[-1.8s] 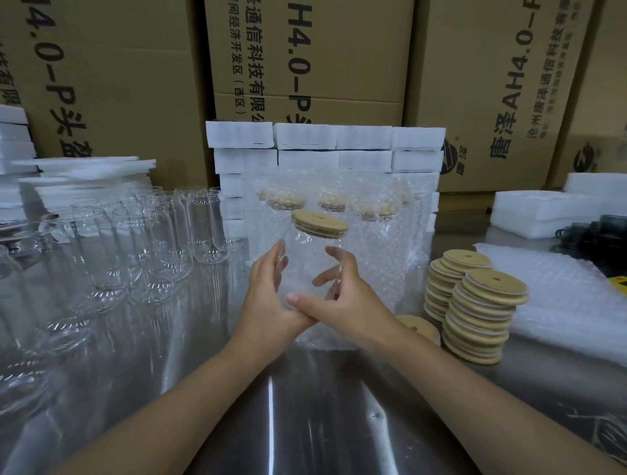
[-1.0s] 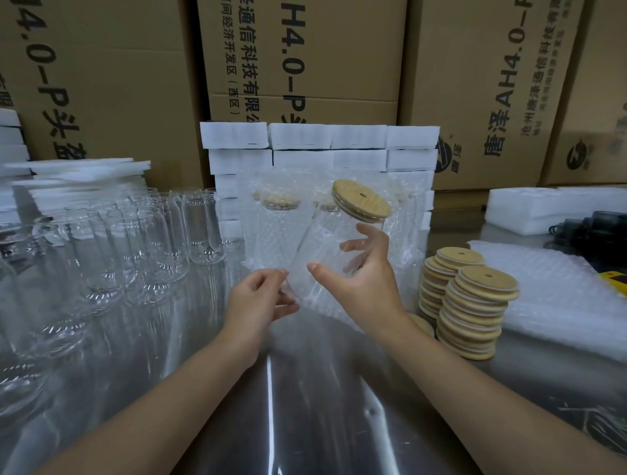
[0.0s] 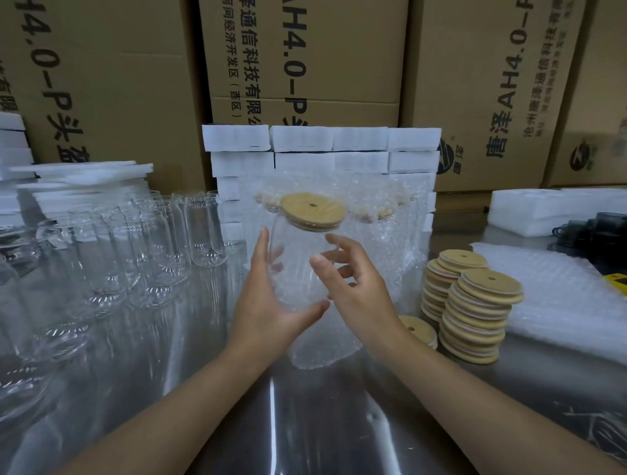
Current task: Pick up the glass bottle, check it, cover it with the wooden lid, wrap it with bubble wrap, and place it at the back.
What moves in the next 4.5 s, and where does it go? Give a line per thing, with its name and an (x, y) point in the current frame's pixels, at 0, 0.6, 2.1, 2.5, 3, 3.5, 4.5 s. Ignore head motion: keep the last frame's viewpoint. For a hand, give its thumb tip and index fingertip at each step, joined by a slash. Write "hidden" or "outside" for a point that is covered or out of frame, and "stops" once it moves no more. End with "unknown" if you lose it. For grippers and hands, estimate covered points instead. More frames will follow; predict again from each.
glass jar with wooden lid: (304, 257) (283, 262) (268, 268) (305, 269) (311, 250) stops
bubble wrap bag: (321, 328) (317, 354) (266, 263) (306, 264) (311, 244) stops
left hand: (334, 305)/(269, 222) (280, 256)/(243, 214) (305, 291)/(235, 235) (310, 310)/(280, 249) (311, 292)/(277, 246) (311, 290)/(288, 254) (173, 237)/(178, 193)
right hand: (310, 253)/(322, 232) (274, 324)/(300, 254) (351, 240)/(363, 219) (299, 293)/(325, 242) (306, 289)/(321, 238) (304, 288)/(316, 242) (312, 283)/(317, 243)

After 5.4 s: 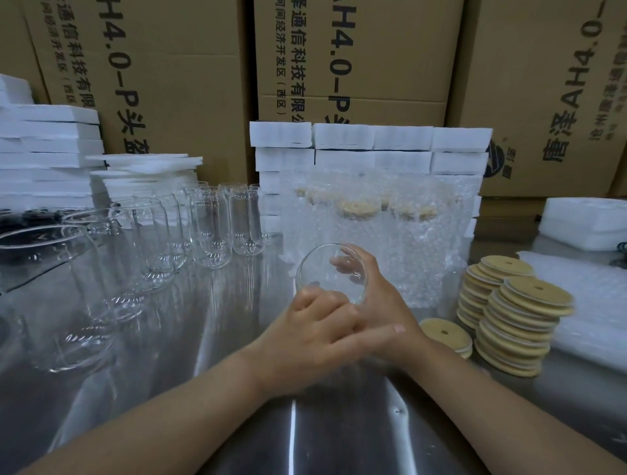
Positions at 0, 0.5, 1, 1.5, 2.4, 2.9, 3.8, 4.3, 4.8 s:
clear glass jar: (331, 284) (348, 271) (331, 271) (330, 278) (333, 289) (331, 287) (322, 266) (286, 247) (296, 267)
left hand: (354, 317)/(395, 311) (359, 337)/(319, 221) (338, 323)/(318, 257) (327, 315)/(311, 253) (319, 319)/(312, 252) (331, 318)/(314, 256) (324, 302)/(295, 242) (323, 282)/(288, 240) (272, 241)/(309, 259)
right hand: (320, 307)/(338, 240) (311, 301)/(359, 241) (333, 269)/(345, 236) (312, 302)/(341, 247) (328, 277)/(346, 261) (361, 248)/(346, 255) (334, 274)/(343, 242) (303, 294)/(318, 251) (294, 320)/(311, 250)

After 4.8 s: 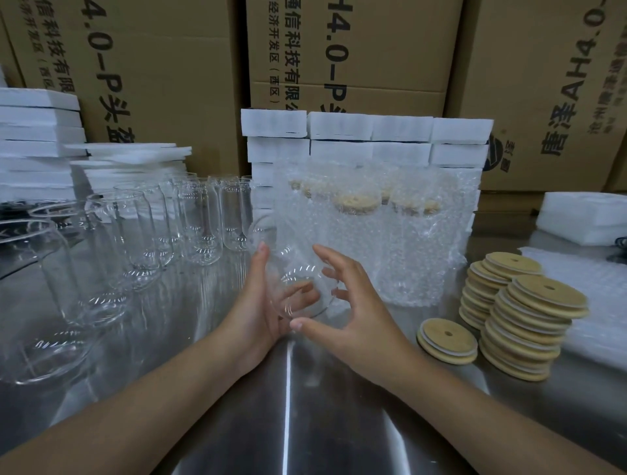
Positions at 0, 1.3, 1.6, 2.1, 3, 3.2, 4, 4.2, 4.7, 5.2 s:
clear glass jar: (291, 266) (318, 277) (319, 277) (318, 278) (318, 260) (340, 276) (363, 279) (362, 278) (358, 278) (347, 281)
left hand: (265, 238)/(305, 256) (297, 263)/(338, 287) (301, 262)/(341, 291) (302, 263)/(333, 290) (326, 269)/(302, 238) (351, 324)/(326, 248) (363, 340)/(343, 269) (348, 315)/(350, 269) (332, 293)/(349, 259) (354, 323)/(336, 266)
right hand: (289, 324)/(308, 248) (323, 298)/(338, 246) (340, 269)/(342, 246) (383, 252)/(345, 246) (327, 270)/(341, 233) (344, 256)/(372, 218) (364, 247)/(397, 221) (361, 253)/(390, 220) (354, 256)/(385, 221) (346, 259)/(381, 216)

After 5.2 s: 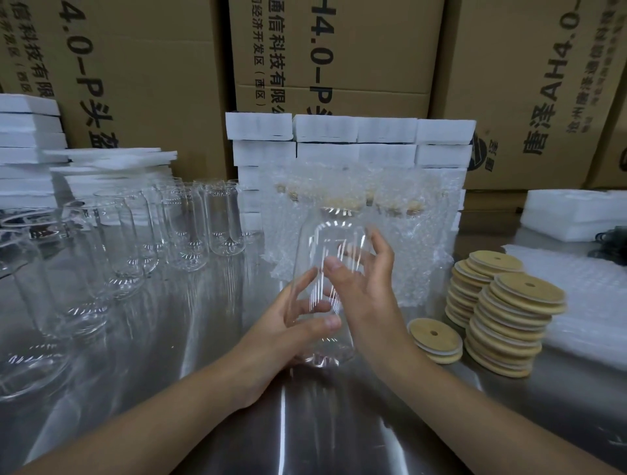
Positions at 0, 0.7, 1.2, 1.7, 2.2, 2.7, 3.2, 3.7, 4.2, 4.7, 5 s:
clear glass jar: (330, 284) (276, 274) (286, 277) (299, 276) (321, 276) (318, 281) (323, 291) (318, 294) (308, 288) (281, 271) (275, 265)
round wooden lid: (434, 335) (439, 350) (425, 356) (390, 220) (347, 229) (323, 245) (343, 237) (336, 231) (319, 224) (276, 205) (260, 197)
bubble wrap bag: (580, 292) (580, 292) (580, 292) (580, 292) (580, 292) (580, 292) (580, 292) (587, 287) (482, 244) (380, 325) (379, 324)
left hand: (337, 326)/(321, 269) (309, 288)/(268, 249) (318, 299)/(277, 248) (336, 312)/(282, 246) (348, 340)/(308, 252) (345, 339)/(304, 253) (343, 337)/(304, 254) (343, 336)/(305, 255) (334, 323)/(297, 251) (315, 299)/(271, 238) (308, 292)/(266, 235)
right hand: (328, 262)/(363, 217) (385, 336)/(374, 300) (381, 338)/(385, 301) (389, 226)/(404, 178) (351, 259)/(372, 247) (315, 273)/(312, 218) (401, 225)/(381, 186) (535, 285)/(564, 282) (422, 216)/(427, 231) (319, 311)/(340, 316) (330, 345)/(346, 324)

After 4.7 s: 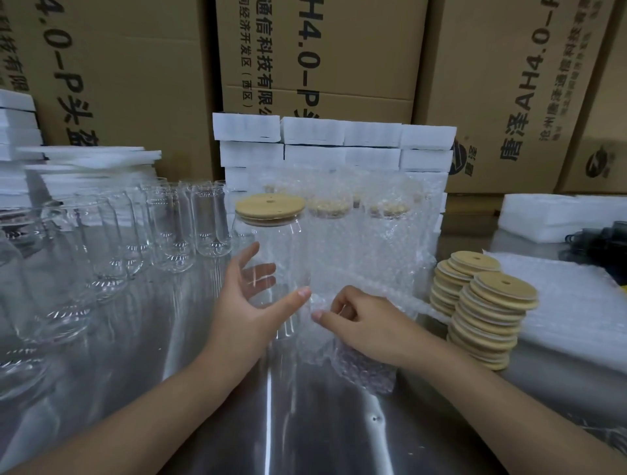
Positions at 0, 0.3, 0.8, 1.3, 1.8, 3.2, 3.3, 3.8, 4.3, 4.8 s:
clear glass jar: (271, 271) (265, 266) (293, 278) (302, 292) (323, 296) (345, 280) (343, 280) (297, 288) (311, 264) (342, 253)
round wooden lid: (269, 207) (254, 198) (269, 196) (303, 218) (342, 238) (375, 224) (372, 223) (293, 215) (301, 191) (359, 185)
bubble wrap bag: (367, 323) (366, 323) (375, 326) (375, 309) (369, 321) (353, 348) (352, 353) (335, 386) (329, 357) (329, 337)
left hand: (305, 298)/(261, 239) (299, 291)/(256, 236) (329, 311)/(307, 254) (327, 323)/(298, 260) (339, 346)/(303, 245) (353, 360)/(310, 243) (350, 354)/(300, 242) (322, 315)/(266, 229) (326, 300)/(266, 214) (324, 311)/(309, 260)
right hand: (309, 311)/(329, 315) (319, 343)/(335, 323) (311, 308)/(321, 323) (331, 281)/(319, 295) (310, 319)/(328, 268) (326, 292)/(358, 254) (325, 291)/(354, 252) (329, 286)/(339, 239) (296, 342)/(324, 264) (300, 317)/(334, 252)

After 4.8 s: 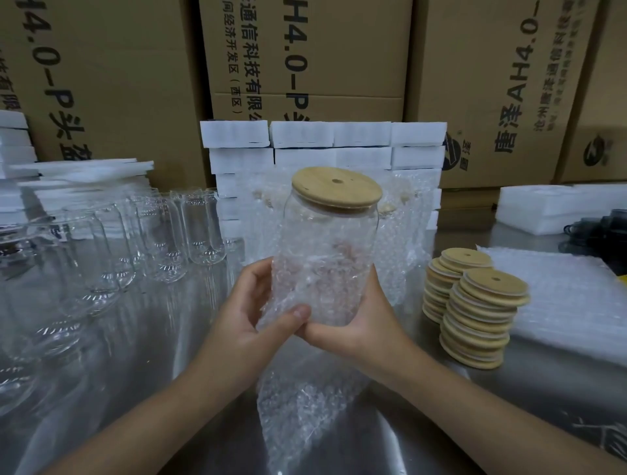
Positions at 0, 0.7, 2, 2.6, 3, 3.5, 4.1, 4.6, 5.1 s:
clear glass jar: (325, 257) (314, 275) (454, 179) (429, 229) stops
round wooden lid: (336, 187) (325, 207) (461, 140) (443, 173) (428, 199) stops
bubble wrap bag: (313, 343) (306, 290) (454, 175) (429, 229) stops
clear glass jar: (163, 237) (163, 237) (163, 237) (163, 237) (163, 237) (162, 241) (221, 257) (277, 292) (275, 296)
left hand: (305, 317)/(291, 265) (327, 332)/(292, 240) (328, 341)/(297, 250) (317, 334)/(311, 280) (240, 302)/(249, 267) (174, 219)/(157, 204) (234, 272)/(233, 255) (283, 327)/(286, 286) (281, 357)/(255, 254)
right hand: (283, 324)/(319, 255) (286, 301)/(323, 225) (426, 164)/(479, 138) (421, 187)/(449, 178) (280, 293)/(276, 271) (283, 301)/(273, 281) (248, 330)/(272, 254) (242, 351)/(290, 240) (230, 356)/(282, 244)

